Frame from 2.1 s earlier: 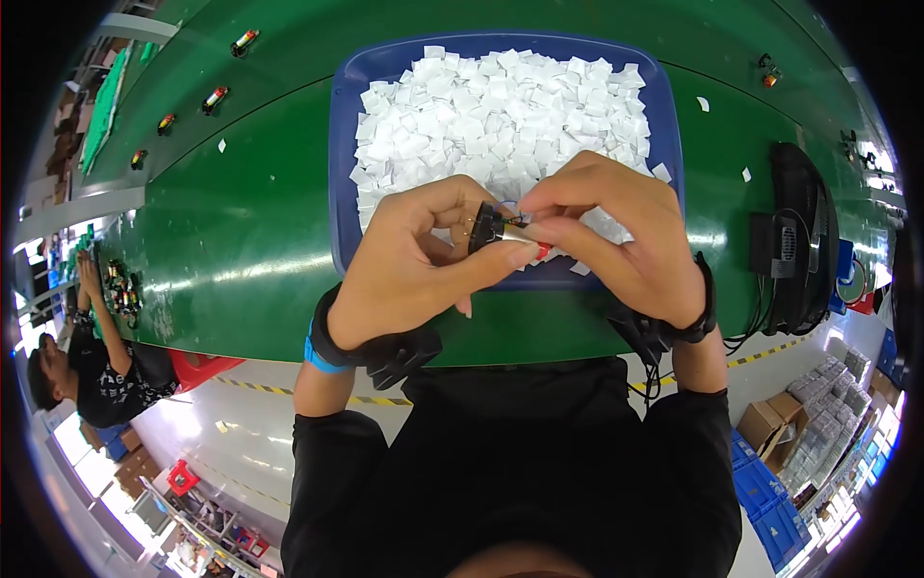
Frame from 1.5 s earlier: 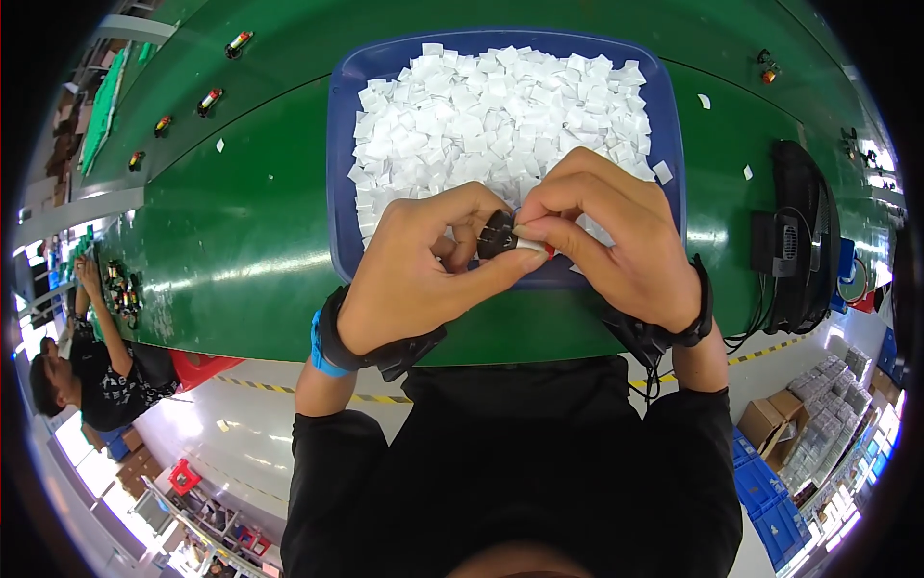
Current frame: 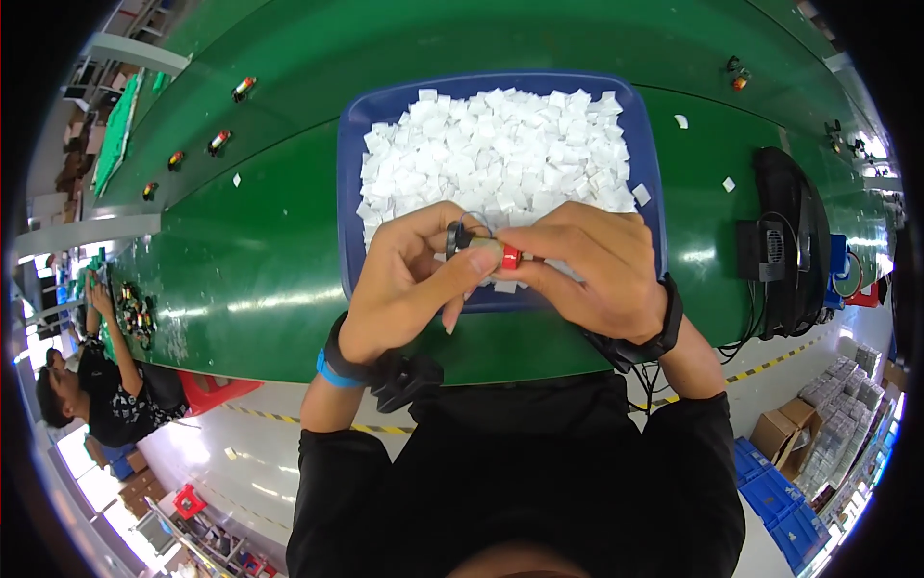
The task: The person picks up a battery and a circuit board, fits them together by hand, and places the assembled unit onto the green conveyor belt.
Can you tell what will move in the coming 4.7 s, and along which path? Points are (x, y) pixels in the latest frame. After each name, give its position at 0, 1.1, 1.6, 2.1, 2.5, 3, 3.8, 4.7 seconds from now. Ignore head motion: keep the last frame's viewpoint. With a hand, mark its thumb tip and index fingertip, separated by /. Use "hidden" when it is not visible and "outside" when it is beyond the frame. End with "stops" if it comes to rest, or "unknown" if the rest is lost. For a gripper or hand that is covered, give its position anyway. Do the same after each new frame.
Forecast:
red-capped battery and circuit board unit: (485, 250) (280, 77) stops
red-capped battery and circuit board unit: (738, 75) (732, 72) (532, 129) (509, 142) (489, 175) (492, 186) (482, 244) (499, 206)
left hand: (490, 248)/(490, 250) (296, 42)/(302, 49) (492, 159)/(489, 105) (483, 221)/(477, 201) (473, 185)/(491, 184) (486, 201)/(483, 184) (472, 201)/(490, 204) (507, 243)/(504, 193)
right hand: (511, 265)/(510, 231) (733, 64)/(749, 59) (579, 150)/(578, 128) (571, 173)/(559, 151) (547, 213)/(544, 202) (560, 164)/(559, 144) (525, 250)/(528, 240) (529, 224)/(533, 201)

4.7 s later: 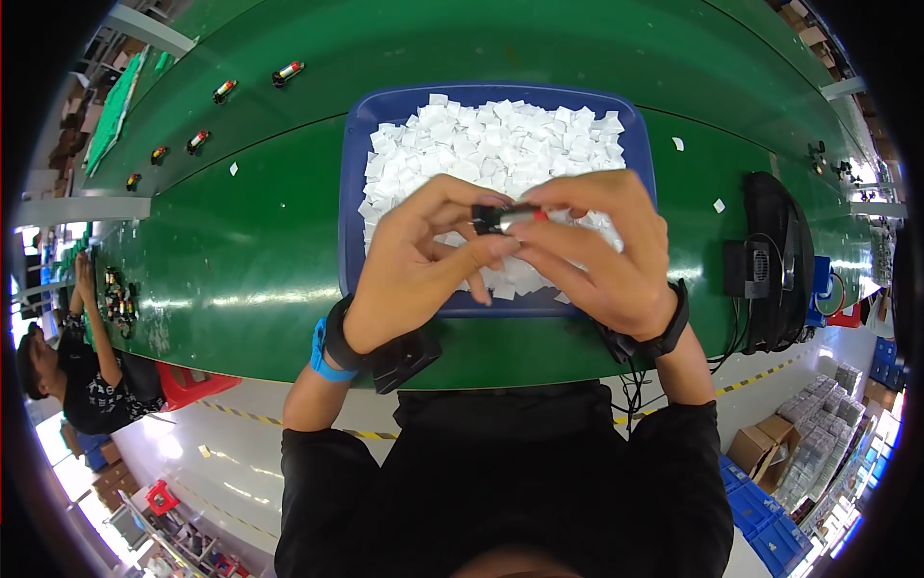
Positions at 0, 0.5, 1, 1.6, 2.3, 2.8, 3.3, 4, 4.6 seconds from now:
red-capped battery and circuit board unit: (507, 217) (501, 227) (498, 218) (498, 226) (472, 245) (467, 244) (454, 227) (476, 207) (440, 22)
left hand: (506, 253)/(505, 205) (500, 248)/(500, 193) (498, 242)/(496, 186) (498, 246)/(503, 203) (489, 261)/(495, 235) (485, 259)/(484, 235) (450, 228)/(458, 215) (488, 208)/(486, 205) (458, 15)/(447, 33)
right hand: (529, 236)/(537, 214) (531, 253)/(539, 225) (530, 235)/(523, 214) (527, 244)/(534, 231) (510, 265)/(500, 234) (510, 262)/(498, 237) (510, 254)/(510, 228) (524, 238)/(528, 215) (538, 211)/(558, 149)

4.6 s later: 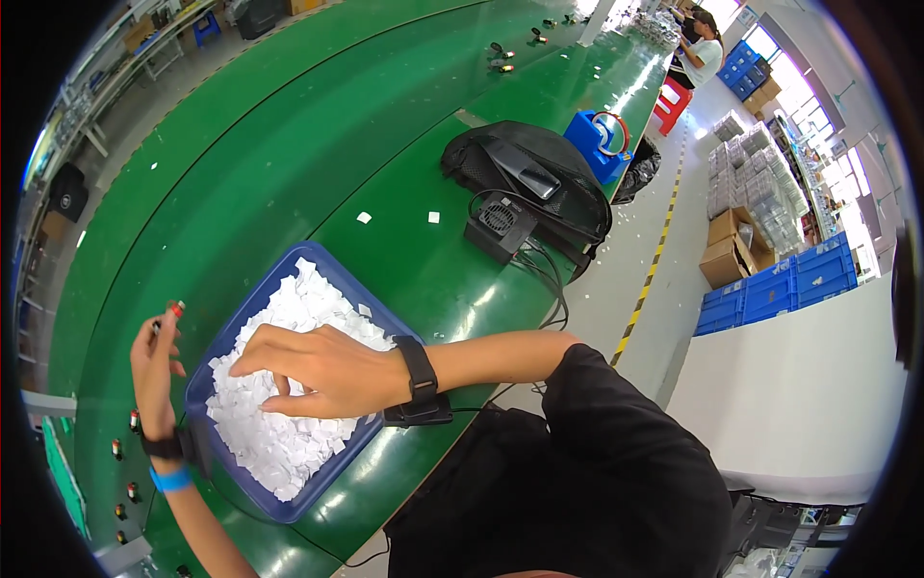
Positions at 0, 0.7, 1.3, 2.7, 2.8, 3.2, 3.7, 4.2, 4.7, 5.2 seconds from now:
red-capped battery and circuit board unit: (169, 316) (143, 386) stops
red-capped battery and circuit board unit: (183, 571) (183, 571) (165, 553) (260, 417) (261, 416) (267, 415) (255, 414) (265, 416) stops
left hand: (167, 313)/(177, 321) (142, 475)/(139, 474) (169, 544)/(164, 546) (265, 426)/(250, 400) (268, 429)/(253, 402) (281, 425)/(269, 403) (269, 424)/(245, 404) (288, 426)/(255, 400) (284, 425)/(254, 408) (269, 428)/(278, 407)
right hand: (275, 409)/(241, 375) (293, 397)/(270, 396) (290, 407)/(271, 407) (290, 404)/(279, 400) (291, 401)/(279, 397) (295, 396)/(279, 402) (298, 415)/(278, 396) (287, 416)/(273, 400) (290, 417)/(279, 411) (291, 428)/(255, 408)

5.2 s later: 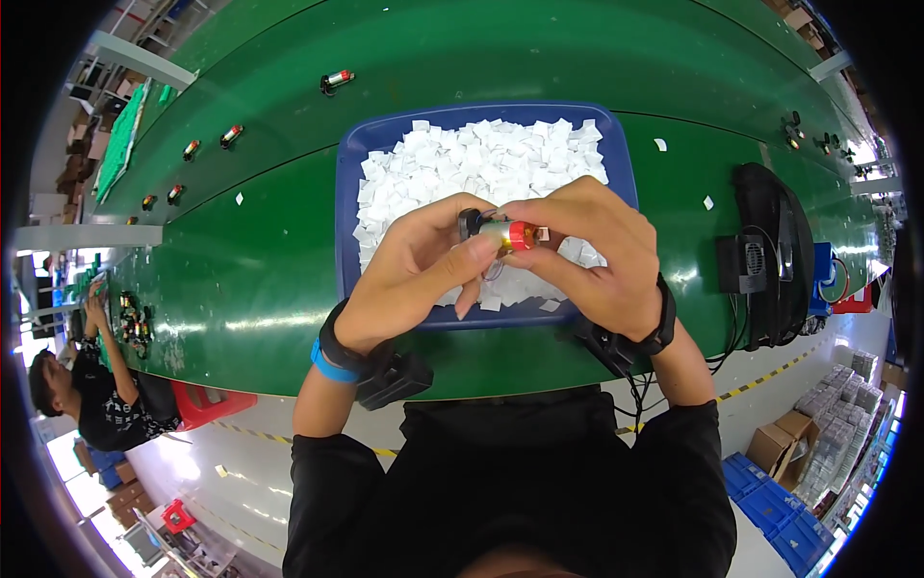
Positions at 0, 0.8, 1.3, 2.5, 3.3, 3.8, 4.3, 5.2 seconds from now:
red-capped battery and circuit board unit: (501, 233) (491, 244) (311, 78) (272, 126) stops
red-capped battery and circuit board unit: (793, 139) (793, 139) (793, 139) (793, 139) (793, 139) (793, 139) (793, 139) (770, 121)
left hand: (491, 238)/(509, 225) (501, 246)/(510, 246) (319, 73)/(317, 88) (465, 167)/(456, 158) unknown
right hand: (511, 258)/(513, 210) (513, 266)/(511, 228) (521, 233)/(512, 190) (519, 226)/(507, 200) (500, 221)/(500, 206) (497, 226)/(500, 216) (505, 224)/(506, 213) (760, 127)/(772, 124)

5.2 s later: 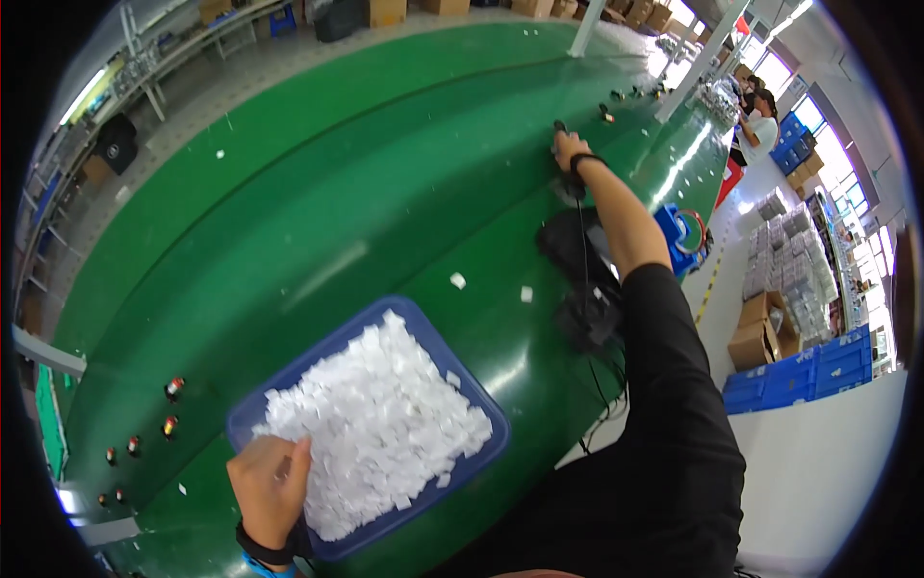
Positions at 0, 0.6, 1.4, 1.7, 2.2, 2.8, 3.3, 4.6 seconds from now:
red-capped battery and circuit board unit: (559, 142) (324, 451) (337, 461) (330, 443) (343, 432) (353, 437) (353, 464) (306, 422)
left hand: (303, 444)/(294, 466) (295, 441)/(265, 412) (288, 444)/(278, 413) (317, 457)/(296, 420) (321, 456)/(308, 434) (330, 465)/(329, 453) (306, 443)/(335, 448) (314, 457)/(292, 420)
right hand: (554, 153)/(563, 140) (309, 434)/(291, 379) (325, 455)/(316, 424) (327, 438)/(316, 415) (357, 432)/(336, 426) (357, 449)/(338, 443) (360, 465)/(357, 470) (338, 441)/(322, 407)

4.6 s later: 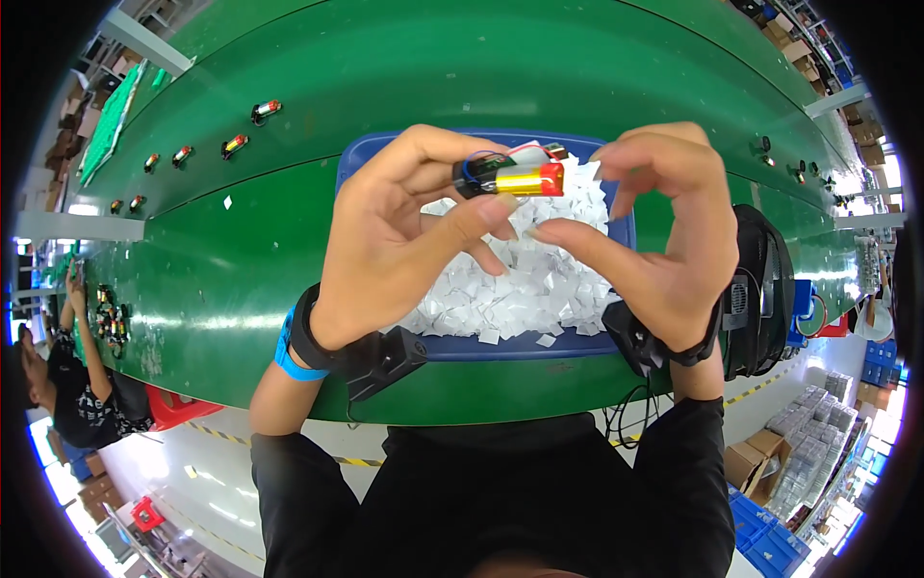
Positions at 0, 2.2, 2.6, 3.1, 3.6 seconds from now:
red-capped battery and circuit board unit: (510, 175) (501, 176) (503, 184) (503, 166) (575, 217)
left hand: (503, 213)/(502, 158) (502, 214)/(490, 155) (497, 222)/(485, 156) (500, 191)/(502, 149) (554, 228)/(561, 219)
right hand: (561, 212)/(596, 158) (534, 202)/(523, 174) (534, 206)/(520, 183) (543, 194)/(552, 171) (592, 242)/(594, 203)

